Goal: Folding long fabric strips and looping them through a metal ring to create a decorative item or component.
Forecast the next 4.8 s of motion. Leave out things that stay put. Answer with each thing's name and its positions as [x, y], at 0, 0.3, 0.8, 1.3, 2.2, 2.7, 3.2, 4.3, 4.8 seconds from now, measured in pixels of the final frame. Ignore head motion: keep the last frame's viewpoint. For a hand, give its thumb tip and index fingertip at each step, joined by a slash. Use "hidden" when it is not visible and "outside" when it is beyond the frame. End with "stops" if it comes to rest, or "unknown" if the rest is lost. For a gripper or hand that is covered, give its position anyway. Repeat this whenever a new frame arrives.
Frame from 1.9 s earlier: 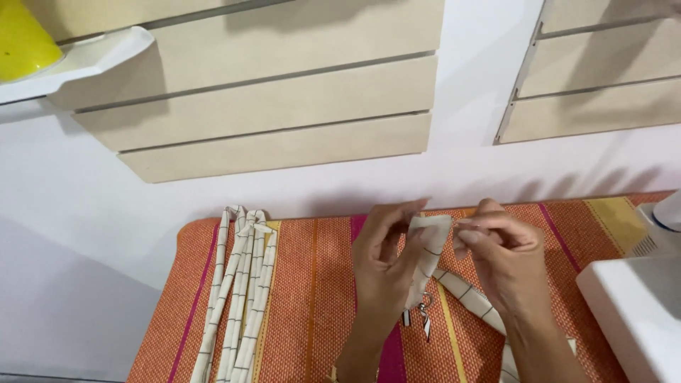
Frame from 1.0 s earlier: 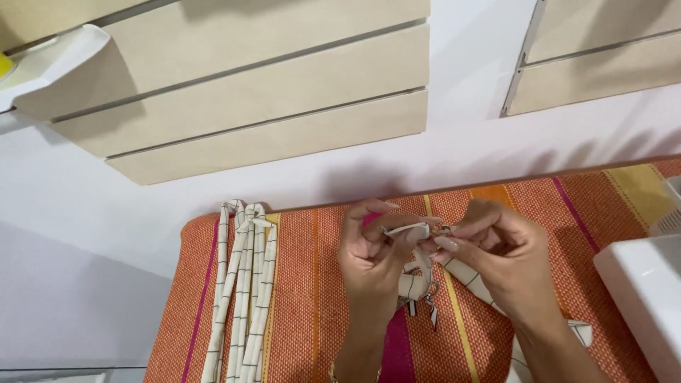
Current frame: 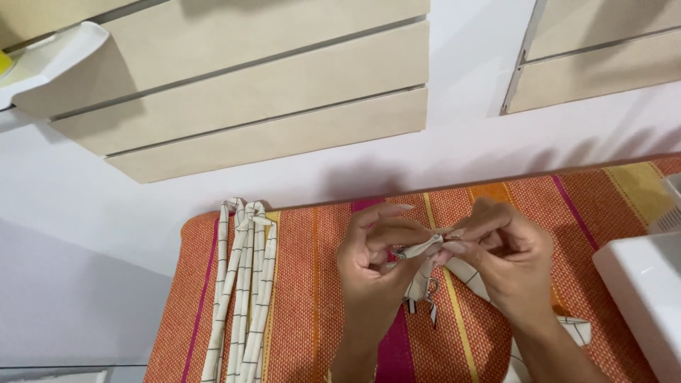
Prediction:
cream checked fabric strip: [420, 271] [418, 265] [438, 257] [441, 271] [449, 272] [435, 259] [410, 262] [410, 250] [412, 248]
small metal safety pin: [447, 236] [447, 233] [463, 230] [463, 233] [471, 234] hidden hidden hidden hidden
left hand: [435, 246]/[406, 210] [417, 246]/[412, 223] [438, 281]/[454, 229] [439, 243]/[451, 253] [450, 243]/[462, 252] [452, 239]/[453, 230] [428, 234]/[422, 221] [418, 217]/[410, 215] [422, 221]/[407, 208]
right hand: [445, 245]/[459, 242] [442, 237]/[452, 229] [470, 222]/[482, 216] [454, 248]/[449, 228] [457, 248]/[455, 231] [449, 223]/[452, 212] [440, 236]/[439, 215] [426, 230]/[433, 213] [421, 233]/[430, 211]

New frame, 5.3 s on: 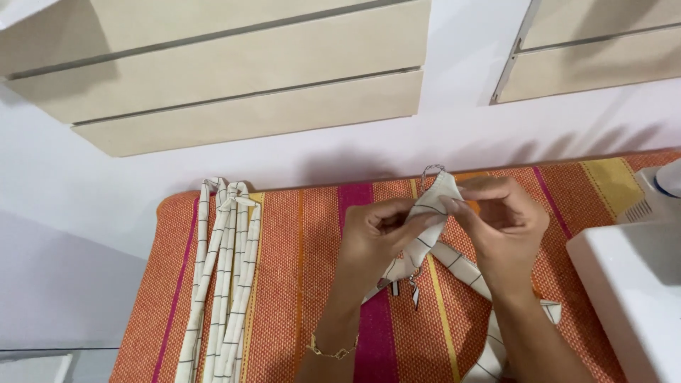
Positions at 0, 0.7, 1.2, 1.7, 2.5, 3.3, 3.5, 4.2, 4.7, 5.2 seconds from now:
cream checked fabric strip: [425, 232] [423, 232] [413, 223] [414, 218] [416, 218] [411, 222] [413, 225] [425, 222] [434, 218] [438, 222]
left hand: [437, 216]/[433, 208] [423, 210]/[420, 200] [420, 209]/[419, 199] [420, 200]/[419, 204] [422, 203]/[423, 207] [415, 209]/[416, 205] [420, 210]/[416, 213] [424, 209]/[425, 203] [432, 214]/[432, 210] [439, 218]/[437, 208]
right hand: [446, 201]/[461, 195] [432, 202]/[438, 196] [441, 198]/[439, 191] [439, 200]/[433, 193] [439, 198]/[434, 189] [436, 218]/[451, 203] [432, 218]/[450, 204] [437, 206]/[447, 199] [449, 199]/[461, 195] [446, 204]/[471, 182]

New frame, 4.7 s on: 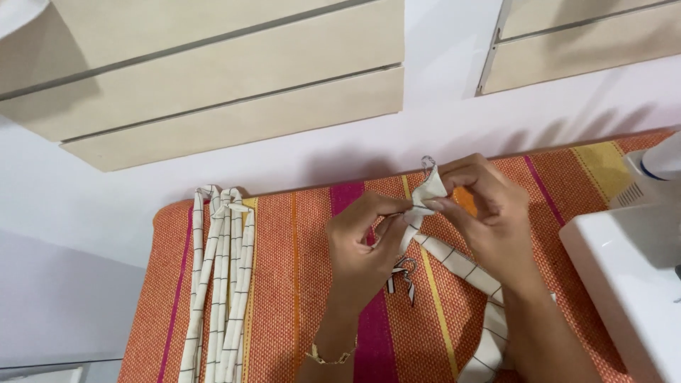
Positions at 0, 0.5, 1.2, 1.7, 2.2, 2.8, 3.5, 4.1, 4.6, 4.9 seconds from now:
cream checked fabric strip: [416, 217] [421, 220] [417, 228] [400, 229] [403, 234] [408, 214] [412, 212] [468, 289] [468, 331] [463, 369]
left hand: [413, 213]/[413, 209] [421, 217]/[418, 207] [417, 220]/[411, 194] [400, 206]/[407, 199] [411, 215]/[413, 204] [409, 217]/[411, 207] [402, 215]/[404, 204] [473, 281]/[459, 236] [455, 334]/[458, 320] [447, 359]/[452, 356]
right hand: [431, 197]/[443, 193] [428, 202]/[451, 179] [429, 199]/[435, 195] [408, 205]/[414, 190] [412, 205]/[426, 197] [435, 184]/[436, 182] [430, 203]/[451, 153] [480, 260]/[483, 253] [486, 315]/[488, 309] [459, 353]/[458, 346]

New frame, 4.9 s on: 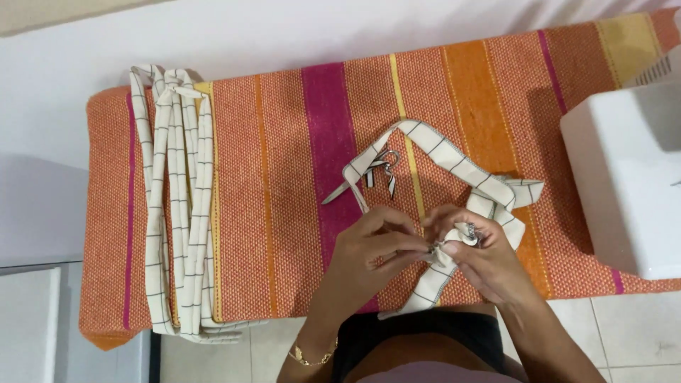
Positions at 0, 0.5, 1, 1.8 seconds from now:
cream checked fabric strip: [443, 255] [437, 255] [429, 254] [431, 214]
left hand: [428, 245]/[434, 242] [423, 254]/[424, 248] [408, 247]/[418, 246] [406, 242]/[397, 232]
right hand: [440, 241]/[439, 234] [438, 244]/[448, 241] [443, 256]/[451, 244] [435, 245]/[439, 247]

